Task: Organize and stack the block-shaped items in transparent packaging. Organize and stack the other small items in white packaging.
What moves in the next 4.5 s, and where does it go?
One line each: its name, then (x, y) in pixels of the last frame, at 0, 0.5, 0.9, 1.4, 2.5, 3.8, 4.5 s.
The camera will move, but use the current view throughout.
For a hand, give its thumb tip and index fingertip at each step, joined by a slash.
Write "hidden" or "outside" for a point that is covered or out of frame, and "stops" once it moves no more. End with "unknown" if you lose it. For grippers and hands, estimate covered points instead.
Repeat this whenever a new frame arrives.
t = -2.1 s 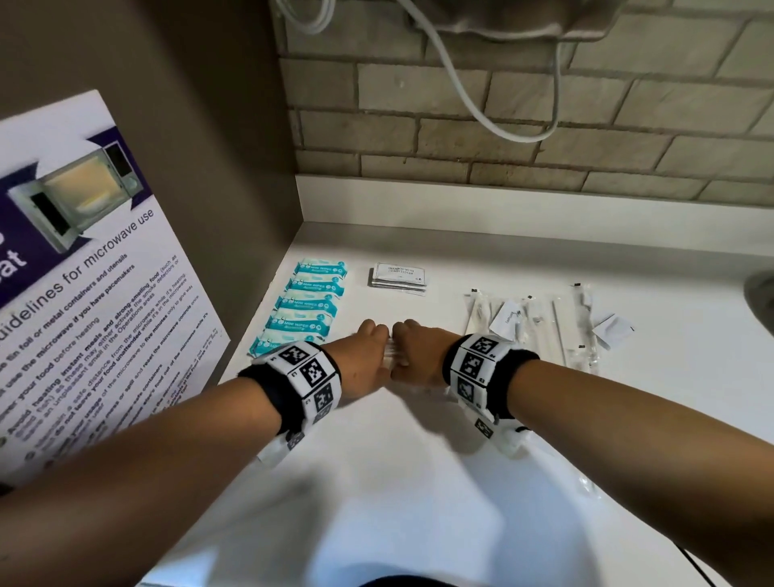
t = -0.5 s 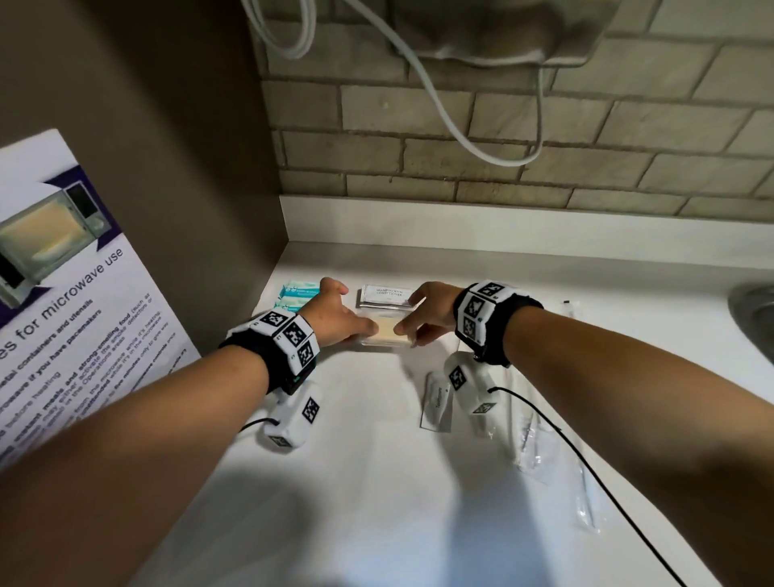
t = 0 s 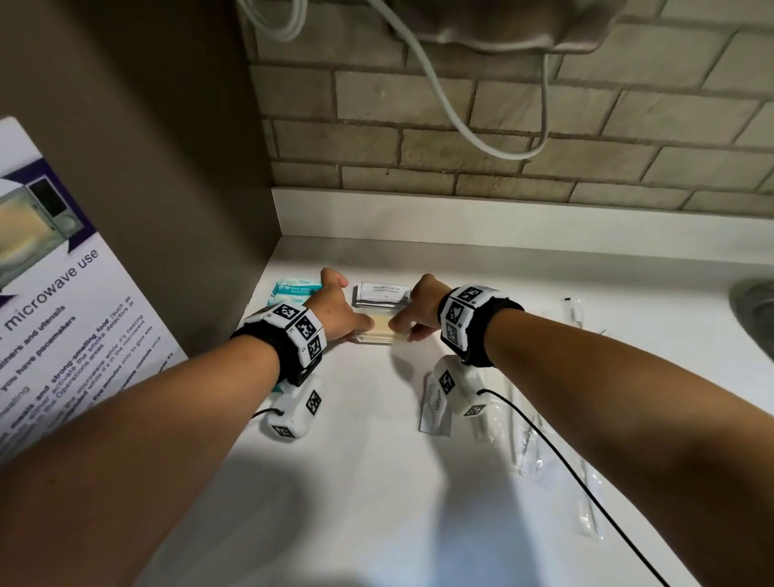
stack of white sachets: (434, 405) (434, 405) (434, 405) (432, 398) (476, 338) (458, 322) (535, 320)
white sachet: (498, 337) (498, 337) (498, 337) (498, 337) (498, 337) (511, 312) (537, 322)
left hand: (368, 324)/(346, 286) (373, 332)/(352, 300) (374, 324)/(353, 292) (451, 422)/(430, 366) (491, 378)/(490, 328) (467, 326)/(470, 314) (544, 306)/(554, 300)
right hand: (391, 331)/(408, 300) (392, 340)/(416, 311) (390, 335)/(409, 327) (526, 443)/(506, 394) (523, 414)/(506, 372) (555, 344)/(548, 331) (584, 339)/(601, 327)

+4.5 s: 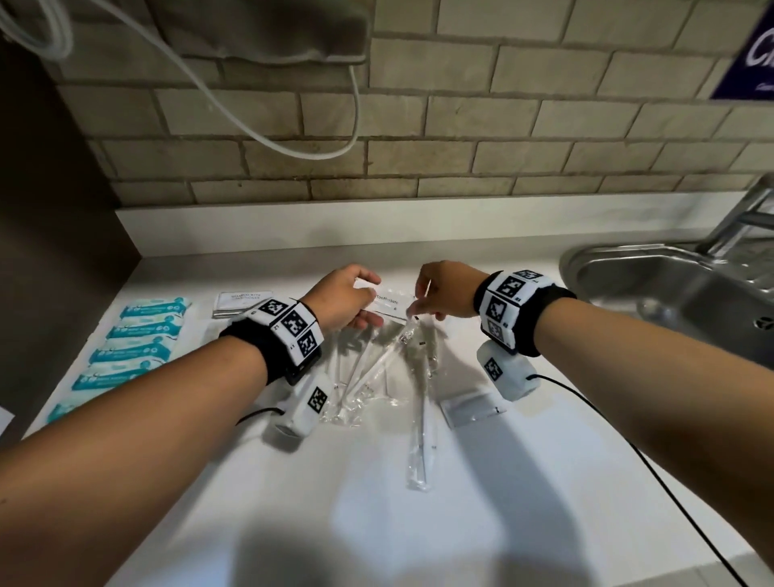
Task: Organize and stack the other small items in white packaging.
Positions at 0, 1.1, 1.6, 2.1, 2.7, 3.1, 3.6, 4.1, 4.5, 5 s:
stack of white sachets: (382, 304) (401, 269) (400, 271) (366, 294) (300, 293) (267, 293) (269, 304) (228, 290) (238, 348) (243, 382)
pair of white sachets: (450, 316) (450, 316) (448, 310) (414, 280) hidden hidden hidden hidden hidden hidden
white sachet: (356, 332) (356, 332) (356, 332) (356, 332) (356, 332) (352, 325) (356, 298) (249, 287) hidden hidden
left hand: (372, 288)/(380, 282) (387, 261)/(398, 253) (384, 264)/(396, 258) (351, 289)/(365, 281) (295, 281)/(298, 274) (257, 280)/(265, 271) (257, 290)/(265, 283) (216, 254)/(239, 273) (228, 352)/(238, 331) (222, 396)/(231, 379)
right hand: (408, 312)/(420, 300) (466, 293)/(458, 296) (465, 309)/(451, 313) (429, 282)/(419, 265) (350, 294)/(342, 287) (350, 349)/(356, 306) (372, 276)/(363, 278) (273, 289)/(273, 276) (250, 378)/(252, 334) (252, 395)/(254, 368)

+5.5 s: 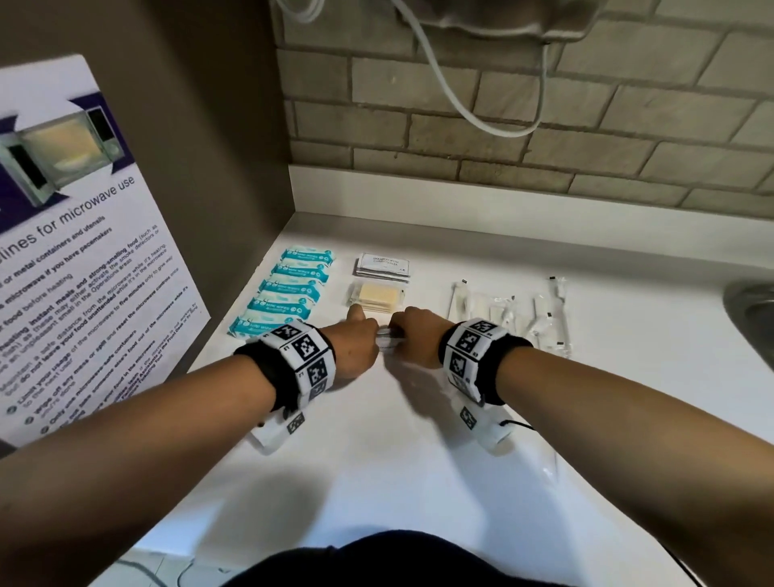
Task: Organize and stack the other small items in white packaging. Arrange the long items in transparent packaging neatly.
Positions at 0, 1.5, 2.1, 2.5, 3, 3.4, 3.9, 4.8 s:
stack of white sachets: (387, 338) (372, 336) stops
wrapped toothbrush: (458, 303) (458, 303) (458, 303) (458, 303) (458, 303) (458, 303) (502, 328) (581, 301)
wrapped toothbrush: (559, 315) (559, 315) (559, 315) (559, 315) (559, 315) (559, 315) (554, 293) (655, 320)
left hand: (372, 341)/(370, 333) (357, 321)/(365, 314) (357, 347)/(365, 326) (356, 343)/(363, 322) (369, 328)/(375, 295) (486, 309)/(446, 314) (497, 285)/(479, 278) (610, 308)/(573, 271)
right hand: (393, 346)/(397, 340) (384, 340)/(386, 327) (380, 348)/(391, 341) (381, 344)/(391, 338) (396, 328)/(401, 302) (493, 345)/(528, 350) (562, 304)/(583, 290) (658, 306)/(684, 291)

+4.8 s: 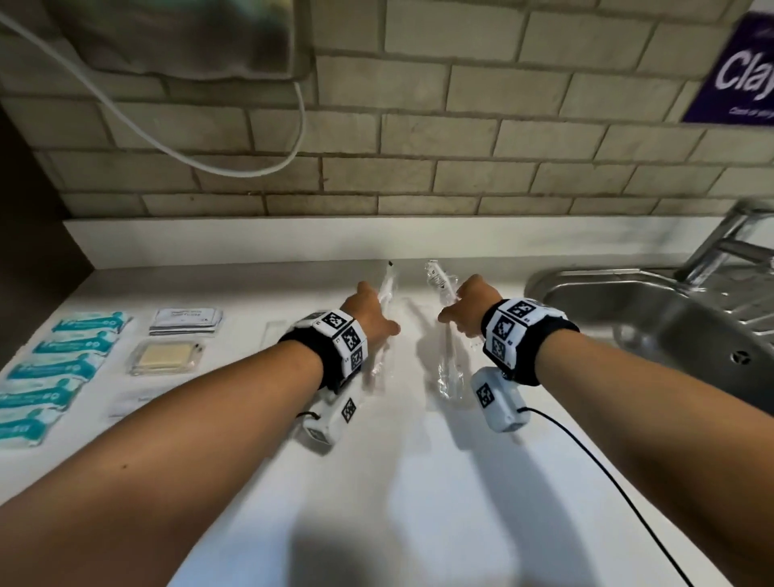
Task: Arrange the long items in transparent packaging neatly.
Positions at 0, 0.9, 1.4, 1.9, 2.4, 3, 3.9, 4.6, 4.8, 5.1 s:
wrapped toothbrush: (383, 321) (401, 327) (374, 325) (415, 356) (397, 330) stops
wrapped toothbrush: (447, 327) (464, 349) (455, 352) (455, 352) (456, 350) (432, 331) stops
wrapped toothbrush: hidden (498, 342) (491, 326) (473, 352) (463, 345) (449, 335) stops
wrapped white comb: (273, 335) (273, 335) (273, 335) (273, 335) (273, 335) (276, 369) (239, 367) (229, 368) stops
wrapped white comb: hidden (300, 360) (300, 360) (300, 360) (300, 360) (300, 360) (267, 365) stops
left hand: (398, 325)/(368, 294) (420, 332)/(386, 319) (382, 331)/(377, 335) (418, 357)/(414, 345) (419, 356)/(404, 329) (270, 372)/(276, 373) (247, 406)/(229, 388) (238, 408)/(212, 396) (239, 409)/(211, 398) (237, 405)/(205, 398)
right hand: (436, 317)/(461, 297) (477, 335)/(478, 336) (481, 318)/(484, 310) (472, 346)/(470, 339) (434, 348)/(436, 314) (327, 381)/(318, 349) (263, 403)/(275, 375) (252, 407)/(266, 384) stops

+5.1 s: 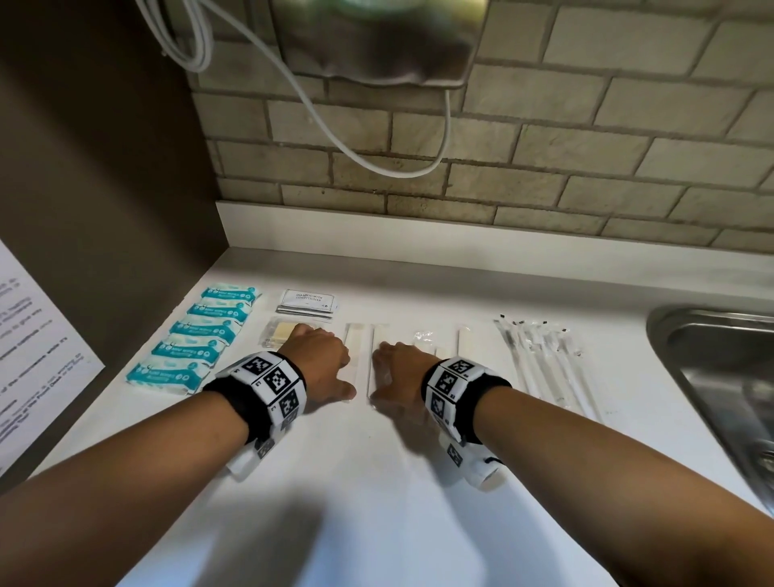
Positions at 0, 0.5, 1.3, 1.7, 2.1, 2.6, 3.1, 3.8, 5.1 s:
wrapped white comb: (354, 355) (359, 334) (359, 334) (359, 334) (359, 334) (359, 334) (359, 334) (354, 363) hidden
wrapped white comb: (380, 358) (381, 348) (384, 332) (384, 332) (384, 332) (384, 332) (384, 332) (381, 363) (377, 367)
wrapped white comb: (423, 339) (419, 380) (414, 365) (412, 362) (413, 363) (412, 330) (412, 330) (412, 330) (404, 362)
wrapped white comb: (467, 341) (467, 341) (467, 341) (467, 341) (467, 341) (465, 369) (466, 375) (462, 339) hidden
left hand: (356, 392)/(328, 380) (419, 389)/(419, 362) (414, 393)/(413, 363) (411, 388)/(404, 369) (412, 389)/(407, 368) (446, 397)/(440, 369) (442, 397)/(434, 375) (358, 368)/(358, 349) (391, 376)/(375, 364)
right hand: (371, 398)/(383, 378) (434, 390)/(440, 356) (439, 401)/(441, 379) (440, 399)/(442, 375) (441, 399)/(441, 374) (466, 389)/(468, 374) (472, 392)/(468, 375) (390, 387)/(393, 344) (416, 384)/(416, 342)

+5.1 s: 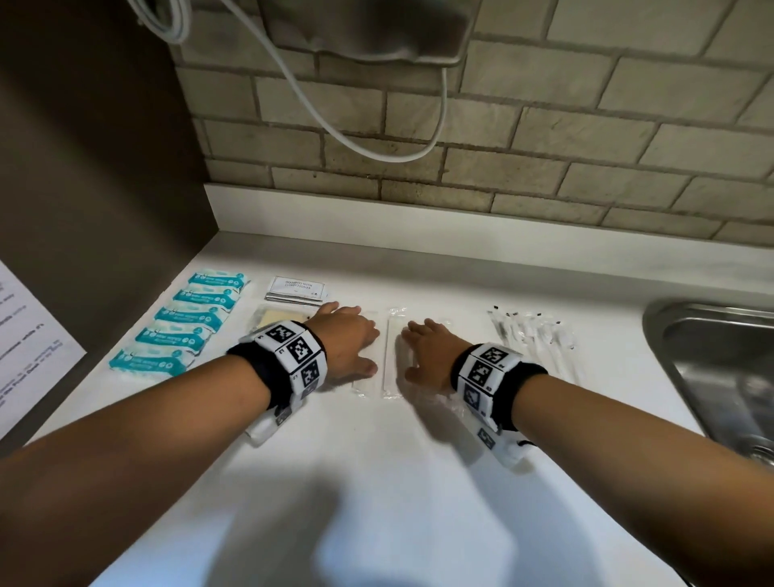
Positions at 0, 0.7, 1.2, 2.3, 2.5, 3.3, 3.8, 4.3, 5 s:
wrapped toothbrush: (499, 328) (499, 328) (499, 328) (513, 362) (509, 361) (484, 365) (488, 366) (496, 333) (496, 333)
wrapped toothbrush: (535, 357) (535, 357) (535, 357) (535, 357) (552, 373) (532, 374) (523, 372) (517, 326) (517, 326)
wrapped toothbrush: (537, 340) (537, 340) (537, 340) (537, 340) (537, 340) (537, 340) (537, 340) (538, 368) (539, 369)
wrapped toothbrush: (544, 344) (544, 344) (544, 344) (544, 344) (544, 344) (544, 344) (544, 344) (544, 344) (555, 373)
wrapped toothbrush: (566, 351) (566, 351) (566, 351) (566, 351) (566, 351) (566, 351) (566, 351) (577, 370) (581, 377)
wrapped white comb: (365, 357) (371, 347) (375, 340) stops
wrapped white comb: (393, 352) (394, 350) (401, 334) stops
wrapped white comb: hidden (422, 360) (421, 350) (426, 340) stops
wrapped white comb: hidden hidden (450, 361) (451, 333) stops
left hand: (379, 367)/(363, 354) (407, 377)/(393, 350) (435, 390)/(425, 357) (536, 399)/(527, 359) (540, 408)/(526, 363) (505, 405)/(485, 362) (510, 404)/(492, 357) (576, 399)/(560, 358) (583, 415)/(557, 384)
right hand: (404, 375)/(406, 332) (421, 375)/(422, 329) (457, 393)/(458, 388) (548, 406)/(536, 353) (557, 412)/(544, 369) (547, 413)/(544, 395) (537, 408)/(535, 384) (591, 406)/(577, 380) (601, 416)/(596, 399)

